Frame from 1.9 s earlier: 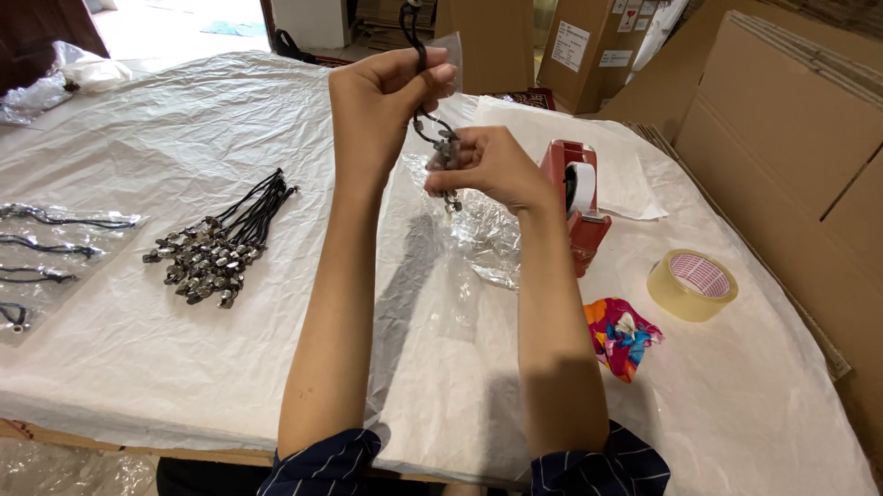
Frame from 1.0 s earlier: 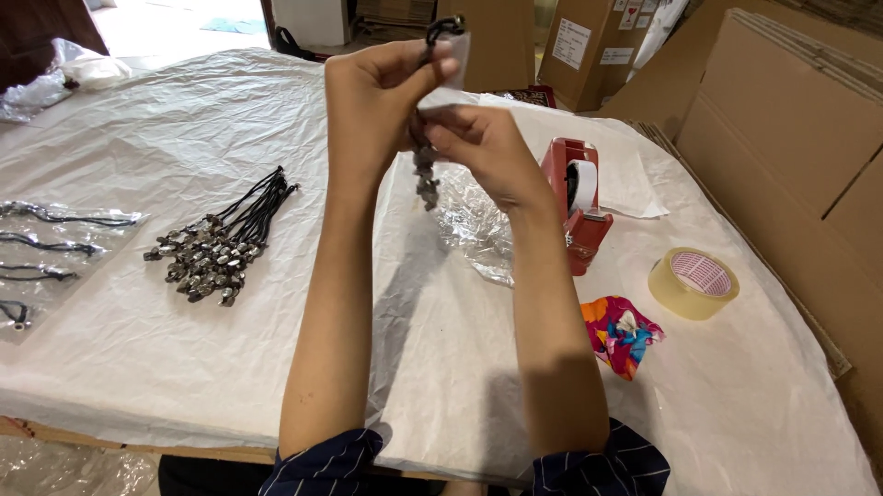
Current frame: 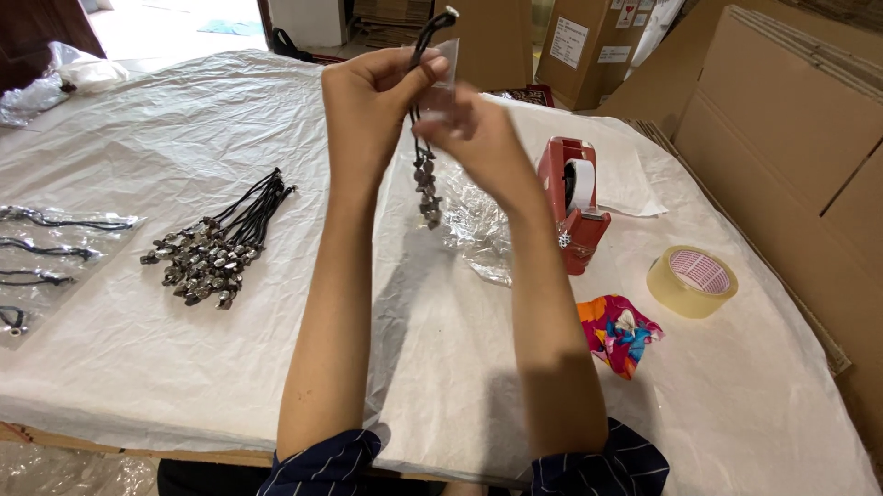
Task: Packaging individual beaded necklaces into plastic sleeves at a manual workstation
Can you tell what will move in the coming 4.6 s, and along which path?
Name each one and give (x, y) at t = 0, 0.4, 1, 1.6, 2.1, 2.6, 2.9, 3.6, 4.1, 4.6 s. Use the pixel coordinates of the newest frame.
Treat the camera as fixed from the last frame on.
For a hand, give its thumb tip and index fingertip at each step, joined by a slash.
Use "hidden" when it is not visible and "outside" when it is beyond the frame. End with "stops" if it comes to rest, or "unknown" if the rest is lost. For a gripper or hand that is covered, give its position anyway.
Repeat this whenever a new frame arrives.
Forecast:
beaded necklace with black cord: (419, 141) (454, 155) (478, 185) (473, 192) (466, 192) (483, 194) (467, 185) (462, 173) (456, 174) (436, 147)
clear plastic sleeve: (430, 172) (441, 207) (457, 243) (457, 244) (454, 244) (473, 242) (448, 237) (465, 215) (460, 195) (440, 165)
left hand: (445, 63)/(439, 49) (499, 125)/(500, 112) (519, 139)/(511, 148) (518, 130)/(505, 146) (514, 125)/(509, 130) (506, 138)/(521, 116) (509, 135)/(502, 108) (498, 104)/(495, 83) (486, 88)/(489, 63) (441, 45)/(432, 23)
right hand: (411, 124)/(414, 90) (482, 59)/(490, 47) (500, 107)/(500, 94) (504, 92)/(510, 91) (503, 100)/(492, 88) (516, 88)/(507, 84) (518, 90)/(508, 88) (513, 81)/(509, 49) (458, 168)/(449, 159) (433, 195)/(424, 155)

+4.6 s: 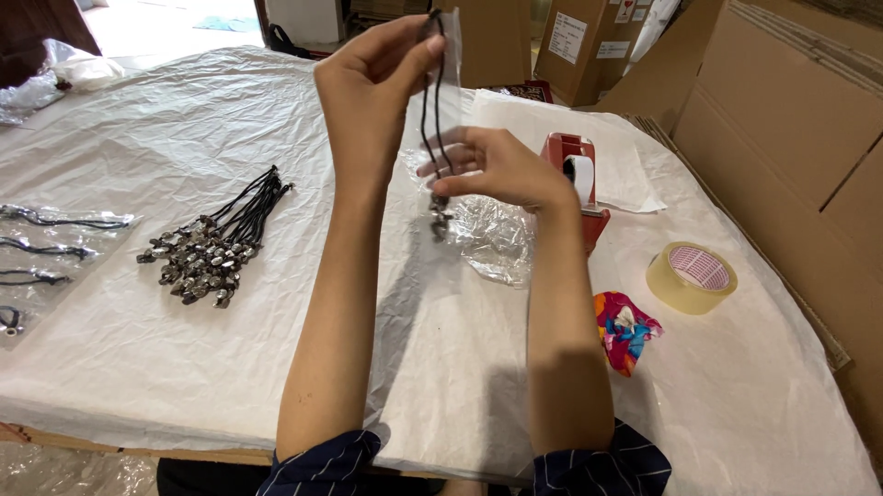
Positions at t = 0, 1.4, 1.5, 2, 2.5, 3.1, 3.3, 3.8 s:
beaded necklace with black cord: (436, 145) (468, 159) (470, 157) (466, 178) (464, 207) (486, 181) (427, 163) (404, 282)
clear plastic sleeve: (440, 163) (468, 159) (470, 157) (466, 171) (468, 166) (502, 141) (458, 147) (410, 291)
left hand: (441, 41)/(431, 19) (479, 58)/(477, 48) (482, 56)/(484, 46) (476, 41)/(475, 36) (474, 38)/(476, 36) (471, 207)/(493, 200) (424, 171)/(430, 160) (371, 208)/(368, 192)
right hand: (433, 192)/(423, 153) (490, 78)/(492, 70) (494, 78)/(498, 74) (499, 63)/(494, 72) (504, 61)/(497, 69) (580, 28)/(562, 39) (506, 142)/(502, 146) (475, 367)/(478, 369)

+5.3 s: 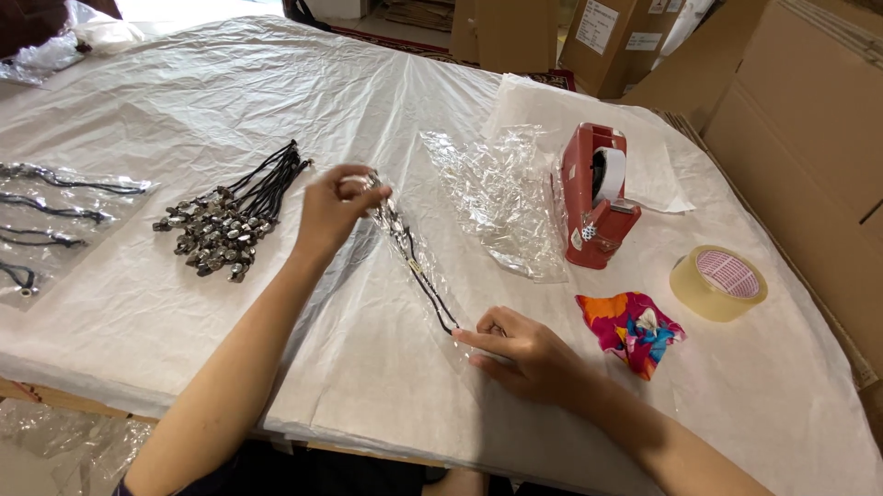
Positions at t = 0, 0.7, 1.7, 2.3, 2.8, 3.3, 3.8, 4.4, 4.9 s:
beaded necklace with black cord: (413, 262) (424, 281) (441, 287) stops
clear plastic sleeve: (417, 269) (426, 285) (442, 295) stops
left hand: (388, 192)/(374, 176) (421, 256)/(417, 225) (448, 273)/(443, 236) (452, 358)/(469, 266) (452, 357)/(473, 275) stops
right hand: (475, 360)/(454, 334) (474, 364)/(467, 338) (472, 358)/(459, 357) (489, 340)/(470, 324) (630, 183)/(627, 208) (625, 197)/(626, 204) (632, 201)/(626, 208) (633, 204)/(630, 214) (634, 209)/(621, 223)

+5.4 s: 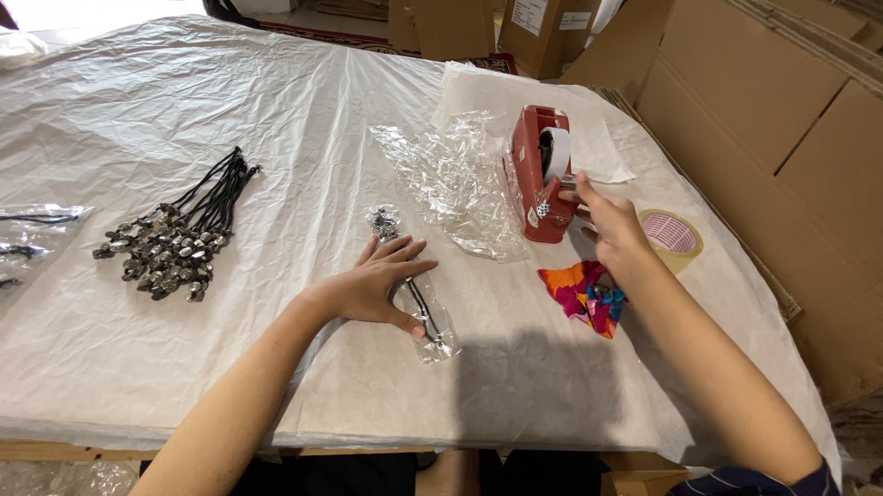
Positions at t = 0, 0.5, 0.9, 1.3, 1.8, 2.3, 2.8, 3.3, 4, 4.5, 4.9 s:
small piece of clear tape: hidden hidden hidden hidden hidden hidden hidden (543, 214) (441, 235) (430, 249) (435, 241)
left hand: (428, 341)/(436, 265) (430, 341)/(436, 266) (431, 343)/(436, 266) (431, 342)/(435, 267) (431, 342)/(435, 267) (432, 342)/(437, 266) (431, 341)/(437, 265) (428, 343)/(433, 266) (432, 305)/(436, 240) (428, 260)/(423, 258) (429, 254)/(426, 251)
right hand: (575, 169)/(575, 191) (567, 186)/(559, 195) (568, 185)/(556, 192) (570, 186)/(556, 194) (591, 178)/(569, 183) (582, 185)/(561, 191) (577, 185)/(558, 195) (553, 201)/(542, 209) (518, 213)/(438, 234) (485, 231)/(425, 248) (443, 250)/(440, 231)

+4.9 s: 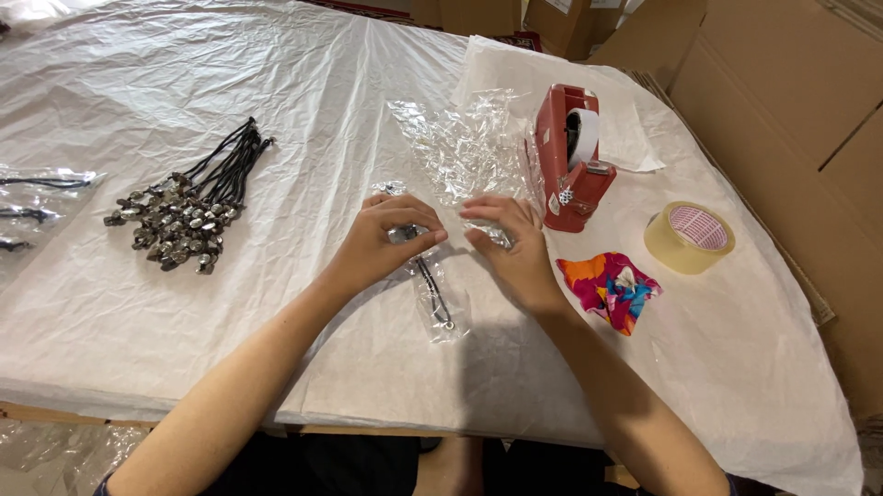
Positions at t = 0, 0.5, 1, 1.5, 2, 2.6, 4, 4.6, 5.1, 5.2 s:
small piece of clear tape: (453, 225) (447, 241) (437, 263) (434, 268) (442, 247) (457, 262) (445, 279) (445, 290) hidden hidden
left hand: (446, 239)/(443, 234) (437, 259)/(441, 249) (428, 307)/(428, 279) (428, 310)/(423, 295) (430, 307)/(439, 294) (431, 305)/(442, 286) (426, 303)/(428, 270) (426, 306)/(436, 296) stops
right hand: (461, 235)/(458, 215) (461, 256)/(454, 222) (441, 306)/(431, 243) (441, 305)/(432, 244) (454, 297)/(442, 233) (460, 259)/(457, 246) (447, 286)/(446, 286) (445, 288)/(446, 290) (464, 279)/(459, 268) (466, 284)/(446, 260)

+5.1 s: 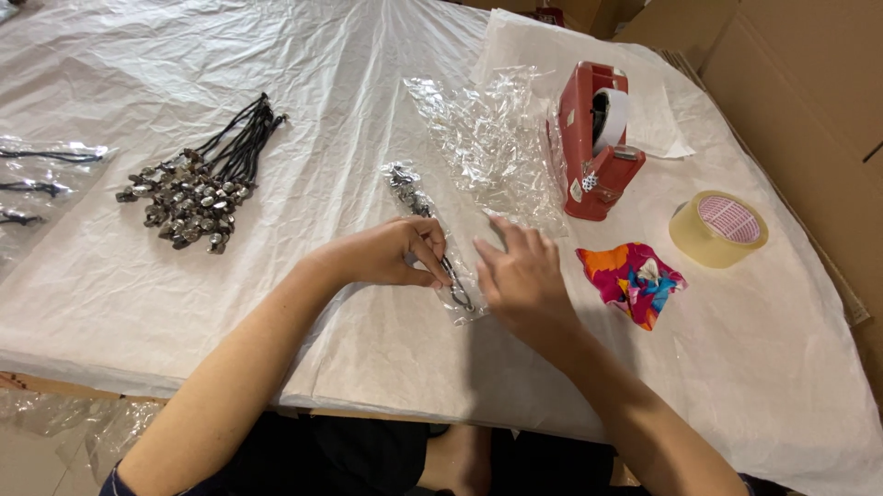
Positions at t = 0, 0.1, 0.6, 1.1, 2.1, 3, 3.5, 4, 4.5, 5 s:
beaded necklace with black cord: (433, 242) (434, 243) (433, 245) (428, 246) (426, 219) outside outside outside outside outside
clear plastic sleeve: (433, 242) (434, 243) (433, 245) (428, 246) (430, 223) outside outside outside (6, 123) (6, 123)
left hand: (437, 291)/(450, 283) (437, 290)/(451, 284) (435, 291)/(446, 285) (432, 260)/(444, 258) (393, 183)/(404, 169) outside outside outside (39, 124)/(42, 127) (336, 161)/(342, 148)
right hand: (480, 265)/(474, 253) (481, 269)/(461, 244) (497, 297)/(464, 286) (481, 280)/(466, 282) (495, 254)/(482, 246) (416, 331)/(393, 320) (414, 329)/(390, 314) (412, 325)/(389, 314) (412, 322)/(389, 311) (414, 323)/(398, 319)

